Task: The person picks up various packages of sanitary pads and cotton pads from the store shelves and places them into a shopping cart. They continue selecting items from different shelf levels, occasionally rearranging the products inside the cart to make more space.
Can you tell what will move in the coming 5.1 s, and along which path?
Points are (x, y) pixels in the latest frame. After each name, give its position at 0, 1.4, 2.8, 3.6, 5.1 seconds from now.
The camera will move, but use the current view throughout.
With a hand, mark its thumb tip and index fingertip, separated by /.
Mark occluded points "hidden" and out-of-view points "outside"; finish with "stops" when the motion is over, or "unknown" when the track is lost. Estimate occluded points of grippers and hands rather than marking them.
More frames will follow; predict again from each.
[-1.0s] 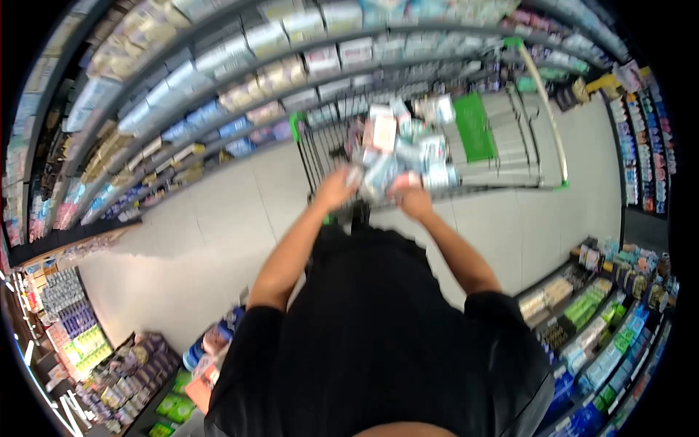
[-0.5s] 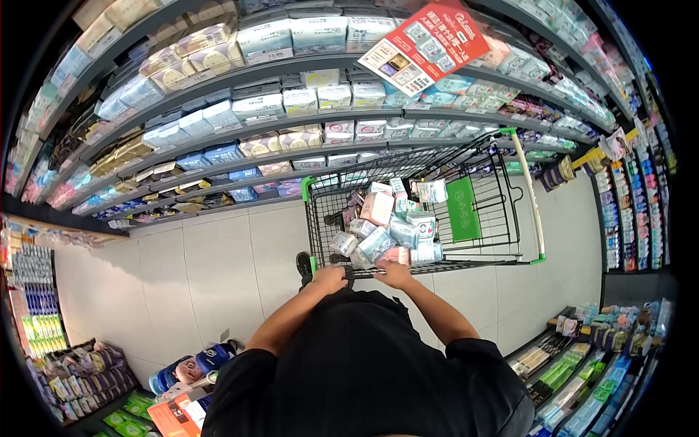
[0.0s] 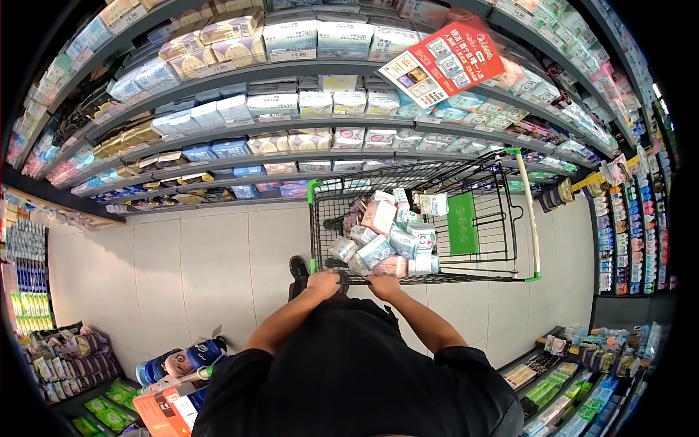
wire shopping cart with green trim: (418, 224) (369, 223) (334, 218) stops
purple and cream pad pack: (232, 28) (232, 28) (239, 26) (296, 190) (337, 235)
purple and cream pad pack: (182, 46) (182, 46) (182, 46) (202, 42) (306, 236)
left hand: (337, 285)/(335, 283) (264, 211)/(266, 207) (186, 123)/(186, 109) (190, 48)/(189, 21) (275, 238)/(275, 213)
right hand: (370, 287)/(369, 281) (315, 282)/(313, 276) (236, 38)/(253, 7) (286, 203)/(306, 178) (316, 228)/(328, 212)

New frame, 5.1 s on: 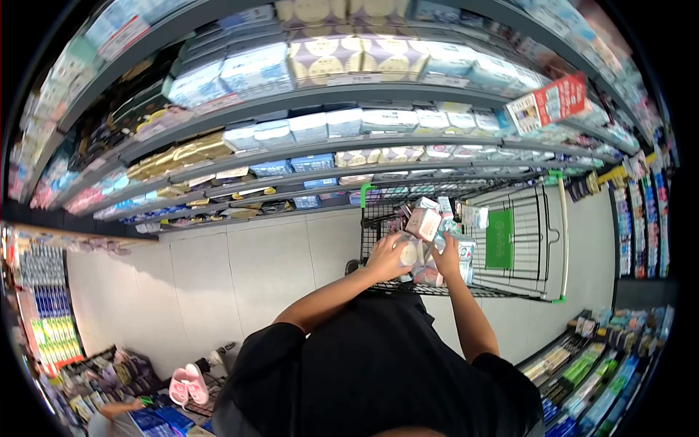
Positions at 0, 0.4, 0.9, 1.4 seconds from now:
purple and cream pad pack: (408, 252) (387, 252) stops
left hand: (407, 265)/(406, 240) (377, 243)/(374, 228) (262, 81)/(244, 57) (251, 89)/(246, 62)
right hand: (434, 249)/(444, 232) (404, 281)/(407, 264) (386, 296)/(390, 284) (364, 288)/(375, 271)

